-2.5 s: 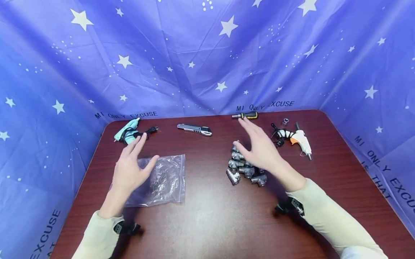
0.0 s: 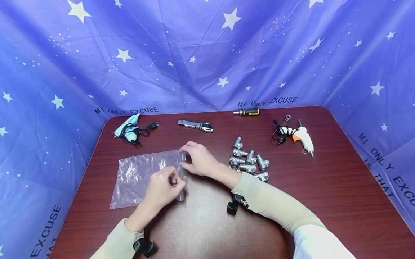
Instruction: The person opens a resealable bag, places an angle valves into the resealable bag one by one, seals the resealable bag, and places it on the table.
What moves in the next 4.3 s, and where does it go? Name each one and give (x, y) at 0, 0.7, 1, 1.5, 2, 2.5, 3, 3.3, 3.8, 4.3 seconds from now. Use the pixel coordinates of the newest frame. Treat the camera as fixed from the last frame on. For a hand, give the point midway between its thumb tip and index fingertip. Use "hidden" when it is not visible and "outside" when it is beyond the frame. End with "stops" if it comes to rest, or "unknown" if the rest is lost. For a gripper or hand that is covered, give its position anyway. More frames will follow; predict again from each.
clear resealable plastic bag: (148, 178) (150, 175) (150, 177) (151, 172) (153, 177) (148, 174) (155, 186) (159, 178) stops
left hand: (178, 182) (179, 181) (179, 174) (170, 170) (168, 168) (173, 166) (182, 168) (185, 174) stops
right hand: (182, 157) (184, 155) (183, 155) (190, 163) (193, 160) (184, 176) (183, 181) (182, 179) (191, 168) (236, 143)

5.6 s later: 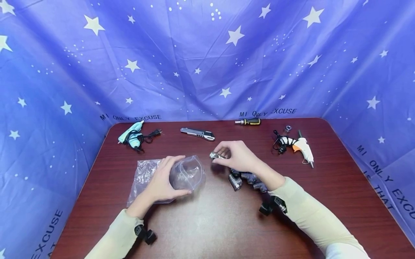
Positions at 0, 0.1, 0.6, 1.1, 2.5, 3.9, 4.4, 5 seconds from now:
chrome angle valve: (216, 155) (211, 158) (192, 170) (190, 171) hidden hidden hidden hidden
chrome angle valve: (240, 161) (240, 161) (240, 161) (240, 161) (241, 161) (197, 171) (190, 172) (185, 176)
right hand: (217, 159) (212, 162) (194, 173) (189, 175) (240, 161) (199, 171) (191, 179) (184, 178)

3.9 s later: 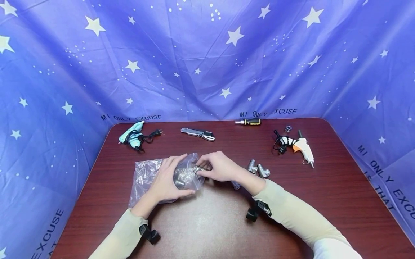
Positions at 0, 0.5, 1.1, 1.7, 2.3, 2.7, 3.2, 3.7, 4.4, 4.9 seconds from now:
chrome angle valve: (197, 170) (190, 172) (184, 176) hidden hidden hidden hidden hidden hidden hidden
chrome angle valve: (237, 170) (237, 170) (237, 170) (237, 170) (237, 170) (237, 170) (231, 165) (214, 167) (196, 171) (190, 173)
right hand: (199, 171) (190, 179) (184, 178) (200, 173) (236, 167) (238, 170) (232, 165) (215, 167) (196, 173) (193, 177)

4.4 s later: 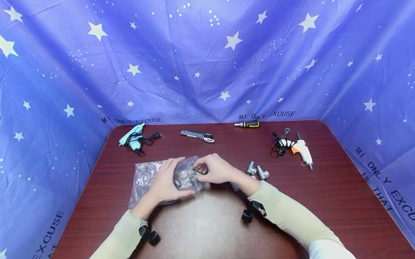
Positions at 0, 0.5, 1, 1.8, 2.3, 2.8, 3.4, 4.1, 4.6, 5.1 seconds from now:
chrome angle valve: (196, 173) (189, 174) (186, 177) hidden hidden hidden hidden hidden hidden hidden
chrome angle valve: (235, 187) (235, 187) (235, 187) (235, 187) (235, 187) (234, 185) (225, 177) (199, 172) (193, 174) (186, 178)
right hand: (196, 174) (192, 178) (189, 181) (205, 171) (230, 182) (236, 187) (228, 177) (200, 172) (195, 179) (189, 181)

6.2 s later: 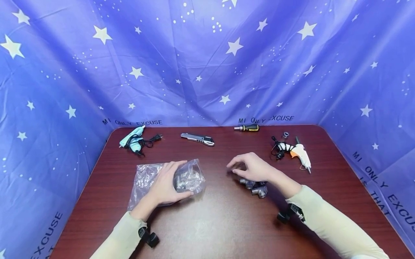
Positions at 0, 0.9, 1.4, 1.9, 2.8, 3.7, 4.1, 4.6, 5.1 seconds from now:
chrome angle valve: (248, 183) (248, 183) (248, 183) (247, 183) (221, 166) (193, 176) (188, 179) (186, 181) hidden
right hand: (233, 170) (249, 177) (250, 183) (249, 186) (222, 169) (195, 179) (191, 180) (192, 179) (197, 179)

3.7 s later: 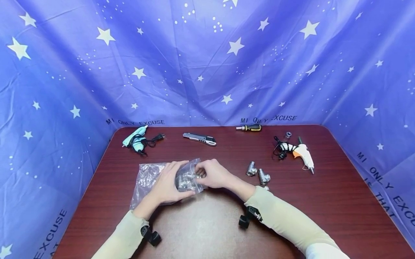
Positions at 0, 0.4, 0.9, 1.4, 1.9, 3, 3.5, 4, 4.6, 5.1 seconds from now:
chrome angle valve: (194, 176) (189, 178) (187, 181) hidden hidden hidden hidden hidden hidden hidden
chrome angle valve: (252, 169) (252, 169) (252, 169) (252, 169) hidden (251, 169) (243, 167) (218, 168) (197, 176) (190, 178)
right hand: (197, 179) (193, 179) (193, 178) (199, 178) (230, 163) (251, 170) (243, 168) (219, 169) (198, 179) (195, 184)

